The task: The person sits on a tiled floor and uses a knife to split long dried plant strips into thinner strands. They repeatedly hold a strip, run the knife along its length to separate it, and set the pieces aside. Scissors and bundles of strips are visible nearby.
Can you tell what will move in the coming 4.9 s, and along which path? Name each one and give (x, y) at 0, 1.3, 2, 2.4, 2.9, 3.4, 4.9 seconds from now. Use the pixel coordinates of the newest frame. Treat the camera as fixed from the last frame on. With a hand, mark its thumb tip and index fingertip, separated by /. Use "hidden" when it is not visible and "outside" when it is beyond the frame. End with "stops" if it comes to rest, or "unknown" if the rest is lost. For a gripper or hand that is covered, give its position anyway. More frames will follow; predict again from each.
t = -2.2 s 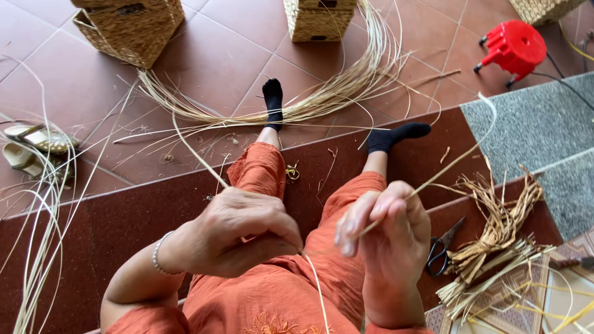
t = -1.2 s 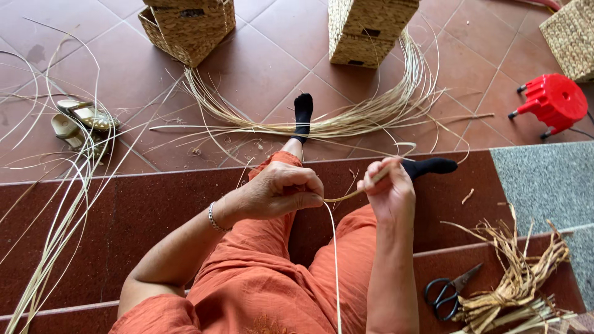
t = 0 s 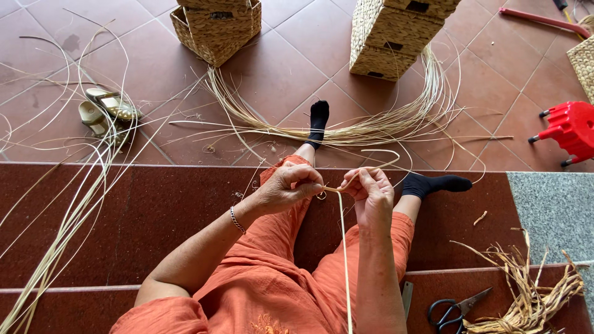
long pale plant strip: (332, 189) (325, 180) (340, 208) outside outside outside (338, 248)
left hand: (320, 190)/(320, 188) (322, 175)/(322, 177) (335, 206)/(333, 203) outside (322, 333)/(328, 325) (346, 321)/(348, 314) (328, 247)/(323, 238)
right hand: (366, 171)/(360, 173) (370, 159)/(366, 158) (364, 201)/(356, 199) outside outside (401, 255)/(390, 259) (358, 255)/(349, 243)

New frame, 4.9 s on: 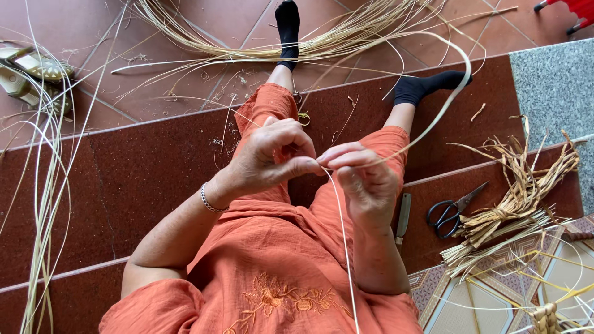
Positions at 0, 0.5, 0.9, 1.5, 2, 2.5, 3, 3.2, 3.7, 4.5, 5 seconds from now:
long pale plant strip: (325, 168) (320, 145) (320, 142) (312, 128) (309, 109) (297, 103) (299, 99) (299, 95) (293, 96) (302, 102) (327, 143)
left hand: (314, 169)/(307, 160) (313, 150)/(310, 146) (299, 139)/(295, 136) (295, 122)/(298, 120) (304, 104)/(306, 102) (296, 100)/(294, 101) (303, 94)/(306, 92) (295, 88)/(297, 86) (298, 91)/(297, 94) (303, 103)/(303, 106) (325, 142)/(325, 144)
right hand: (347, 172)/(337, 160) (362, 126)/(352, 130) (359, 119)/(350, 122) (358, 96)/(348, 98) (369, 91)/(344, 84) (313, 97)/(306, 99) (324, 79)/(317, 80) (329, 75)/(321, 77) (329, 73)/(322, 74) (338, 134)/(329, 128) (433, 330)/(444, 266)

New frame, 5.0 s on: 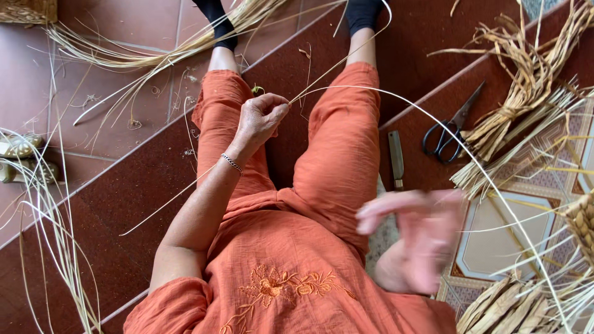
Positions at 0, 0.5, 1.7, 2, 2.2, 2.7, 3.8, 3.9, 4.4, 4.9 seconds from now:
long pale plant strip: (295, 99) (306, 118) (323, 111) (319, 103) (321, 104) (322, 111) (305, 113) (307, 111) (290, 106) (269, 128)
black scissors: (451, 130) (451, 130) (442, 143) (399, 149) (367, 136) (344, 139) (423, 156) (423, 154) (425, 160) (425, 160)
left hand: (292, 99)/(294, 102) (304, 117)/(308, 121) (329, 106)/(329, 108) (324, 99)/(325, 100) (324, 103)/(326, 105) (324, 111)/(324, 113) (308, 110)/(311, 99) (307, 112)/(305, 109) (288, 109)/(284, 105) (263, 133)/(259, 130)
right hand: (444, 259)/(440, 189) (413, 159)/(421, 157) (413, 138)/(448, 122) (372, 158)/(400, 130) (346, 157)/(374, 122) (329, 156)/(349, 119) (402, 150)/(435, 137) (410, 154)/(437, 137) (401, 210)/(474, 156) unknown

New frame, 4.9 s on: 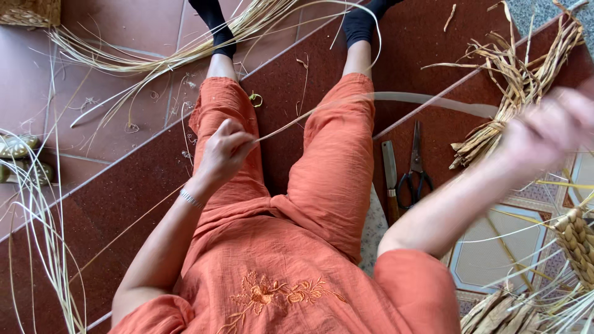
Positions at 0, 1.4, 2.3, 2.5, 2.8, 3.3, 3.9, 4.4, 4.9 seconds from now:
long pale plant strip: (265, 137) (240, 160) (282, 151) (279, 153) (273, 155) (258, 130) (244, 131) (257, 151) (249, 166)
thin split plant strand: hidden (228, 184) (276, 165) stops
wooden-handled knife: (391, 183) (391, 183) (391, 183) (391, 183) (381, 177) (377, 175) (363, 168) (198, 174) (138, 170)
left hand: (258, 142)/(254, 139) (98, 298)/(71, 279) (291, 170)/(284, 161) (282, 155)/(272, 151) (277, 156)/(269, 158) (257, 130)/(254, 130) (236, 140)/(240, 140) (248, 160)/(251, 162) (241, 174)/(245, 176)

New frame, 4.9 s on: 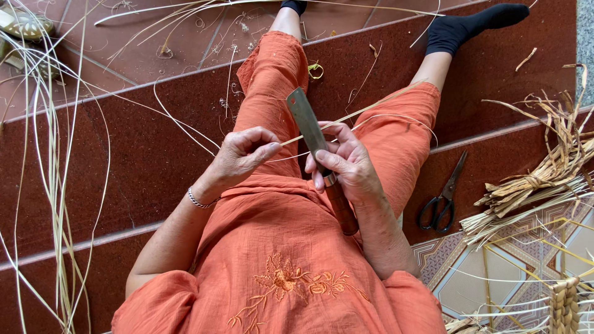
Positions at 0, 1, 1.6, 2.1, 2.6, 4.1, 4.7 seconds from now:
long pale plant strip: (290, 141) (304, 135) (326, 127) (341, 125) (353, 123) (314, 126) (304, 103)
thin split plant strand: (292, 157) (292, 157) (292, 157) (292, 157) (292, 157) (292, 157) (322, 150)
wooden-handled knife: (323, 162) (385, 158) (457, 167) (510, 178) (532, 186) (389, 184) (374, 176)
left hand: (277, 146)/(279, 147) (238, 150)/(241, 149) (217, 137)/(219, 137) (201, 124)/(205, 122) (202, 107)/(205, 106) (319, 141)/(318, 140) (301, 148)/(298, 110)
right hand: (319, 153)/(315, 128) (377, 142)/(376, 120) (438, 144)/(441, 122) (488, 153)/(492, 129) (518, 160)/(524, 140) (388, 161)/(380, 140) (368, 162)/(366, 133)

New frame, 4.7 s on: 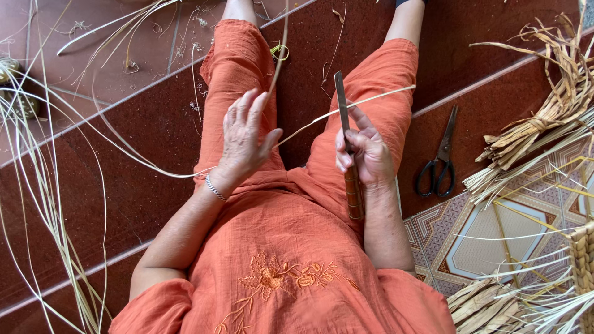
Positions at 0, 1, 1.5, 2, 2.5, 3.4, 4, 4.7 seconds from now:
long pale plant strip: (273, 83) (194, 77) (194, 77) (194, 77) (194, 77) (202, 32) (294, 54) (332, 55)
thin split plant strand: (302, 129) (298, 139) (292, 140) (295, 131) (176, 95) (200, 29) (299, 59) (324, 69)
wooden-handled knife: (348, 147) (328, 162) (360, 150) (393, 135) (429, 115) (414, 164) (424, 162) (424, 162)
left hand: (280, 132)/(267, 93) (284, 150)/(286, 149) (250, 157)/(256, 155) (224, 153)/(228, 155) (177, 107)/(182, 109) (200, 36)/(204, 32) (248, 112)/(256, 102) (265, 125)/(272, 112)
right hand: (351, 133)/(345, 102) (329, 151)/(319, 129) (362, 140)/(356, 116) (396, 122)/(393, 98) (439, 98)/(448, 76) (415, 139)/(447, 129) (367, 91)/(356, 78) (333, 60)/(319, 53)

